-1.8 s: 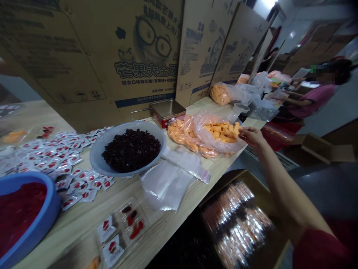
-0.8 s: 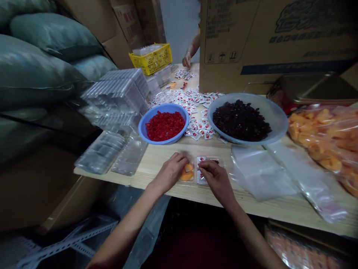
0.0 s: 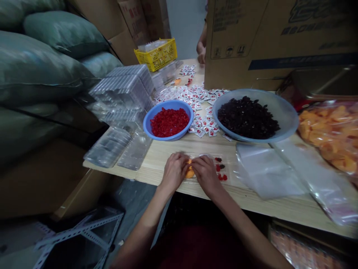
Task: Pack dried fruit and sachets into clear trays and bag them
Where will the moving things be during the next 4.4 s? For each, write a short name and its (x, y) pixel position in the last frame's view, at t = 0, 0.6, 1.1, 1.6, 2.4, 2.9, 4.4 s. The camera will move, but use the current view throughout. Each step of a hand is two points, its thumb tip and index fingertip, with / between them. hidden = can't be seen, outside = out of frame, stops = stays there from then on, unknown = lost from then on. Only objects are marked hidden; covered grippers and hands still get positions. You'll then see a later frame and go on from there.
clear plastic lid: hidden (131, 153) (133, 148) (135, 146) (134, 145) (134, 147) (203, 162)
left hand: (188, 163)/(190, 161) (159, 155)/(159, 149) (144, 152)/(143, 155) (144, 153)/(146, 155) (146, 148)/(145, 152) (143, 154)/(143, 153) (186, 152)/(187, 148)
right hand: (193, 166)/(188, 169) (220, 174)/(213, 165) (219, 192)/(214, 183) (220, 189)/(215, 181) (219, 191)/(215, 182) (219, 195)/(216, 185) (223, 168)/(226, 156)

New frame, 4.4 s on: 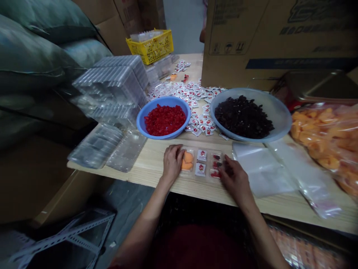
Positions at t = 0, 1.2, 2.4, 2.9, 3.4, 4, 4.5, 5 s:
clear compartment tray: (201, 163) (191, 174) (194, 170) (222, 165) (220, 174) (232, 181) (237, 174) (239, 176)
orange mango piece: (189, 157) (179, 173) (180, 170) (204, 165) (205, 174) (217, 184) (221, 174) (222, 175)
clear plastic lid: (201, 161) (196, 172) (197, 170) (229, 167) (229, 174) (240, 184) (247, 175) (246, 177)
clear plastic bag: (262, 170) (262, 170) (254, 165) (255, 165) (256, 163) (254, 162) (256, 161) (259, 165)
left hand: (183, 151)/(184, 147) (186, 180)/(181, 169) (186, 176)/(185, 168) (212, 171)/(208, 162) (213, 180)/(206, 171) (228, 193)/(219, 179) (232, 182)/(224, 167) (232, 179)/(221, 169)
right hand: (221, 167)/(223, 155) (251, 188)/(245, 187) (258, 174)/(258, 178) (252, 174)/(256, 182) (262, 171)/(262, 176) (259, 164)/(257, 167) (261, 160)/(256, 161) (254, 181)/(252, 185)

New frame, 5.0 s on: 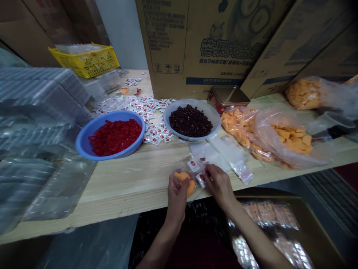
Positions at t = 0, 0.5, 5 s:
clear compartment tray: (196, 172) (203, 169) hidden
orange mango piece: (182, 176) (193, 171) hidden
clear plastic lid: (196, 171) (203, 168) hidden
left hand: (189, 177)/(181, 171) (192, 176)/(189, 167) outside/(14, 197)
right hand: (206, 172)/(205, 176) (207, 172)/(206, 176) (152, 202)/(147, 198)

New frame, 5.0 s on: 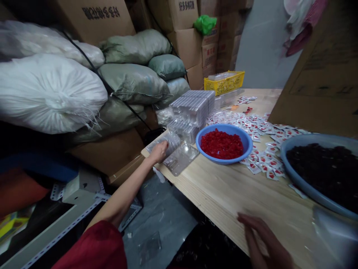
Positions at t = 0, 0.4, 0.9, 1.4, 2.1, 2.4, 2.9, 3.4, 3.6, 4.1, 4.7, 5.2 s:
clear compartment tray: (165, 143) (164, 144) (165, 142) (217, 187) (261, 210) stops
red dried fruit piece: hidden hidden hidden hidden hidden (223, 146) (288, 219) stops
dark dried fruit piece: hidden hidden hidden hidden hidden (332, 182) (335, 206) (283, 215) (287, 214) stops
red dried fruit piece: hidden hidden hidden hidden hidden hidden hidden hidden hidden (232, 146) (285, 227) (285, 227)
dark dried fruit piece: hidden hidden hidden hidden hidden hidden hidden hidden hidden (353, 186) (287, 226) (284, 223)
left hand: (164, 150)/(168, 149) (166, 147)/(168, 148) (158, 138)/(160, 139) (202, 166)/(202, 171) (232, 154)/(229, 154) (230, 148)/(228, 145) (297, 224)/(296, 223) (237, 150)/(235, 148) (225, 155)/(221, 153) (235, 148)/(233, 143) (267, 184)/(269, 186) (218, 155)/(217, 153)
right hand: (243, 228)/(238, 218) (168, 161)/(164, 147) (170, 163)/(166, 149) (227, 193)/(235, 175) outside (341, 184)/(336, 180) (350, 206)/(345, 205) (296, 221)/(286, 222) outside/(344, 207) outside/(350, 184) (296, 232)/(288, 229) outside

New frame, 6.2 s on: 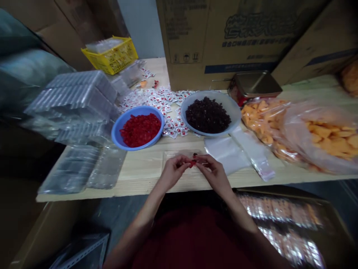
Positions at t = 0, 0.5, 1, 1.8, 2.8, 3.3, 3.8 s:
red dried fruit piece: (192, 163) (197, 171) stops
white and red sachet: hidden hidden (170, 132) (183, 156) stops
white and red sachet: hidden hidden hidden (182, 133) (183, 169) stops
left hand: (192, 164)/(191, 164) (194, 167)/(198, 168) (175, 138)/(177, 136) (184, 141)/(183, 136) (184, 166)/(184, 167) (179, 163)/(177, 159) unknown
right hand: (199, 164)/(197, 158) (201, 173)/(197, 173) (204, 165)/(200, 164) (187, 165)/(182, 159) (214, 170)/(208, 165) (338, 124)/(331, 126) (334, 114)/(328, 122)

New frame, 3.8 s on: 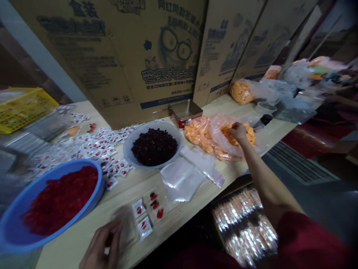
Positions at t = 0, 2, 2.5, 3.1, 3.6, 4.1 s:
orange mango piece: (232, 129) (126, 236) stops
orange mango piece: hidden hidden (238, 139) (226, 147) (112, 218) (120, 231)
right hand: (231, 123)/(232, 128) (244, 134)/(246, 134) (235, 144)/(236, 142) (223, 146)/(228, 148) (117, 216)/(126, 211) (126, 230)/(121, 233)

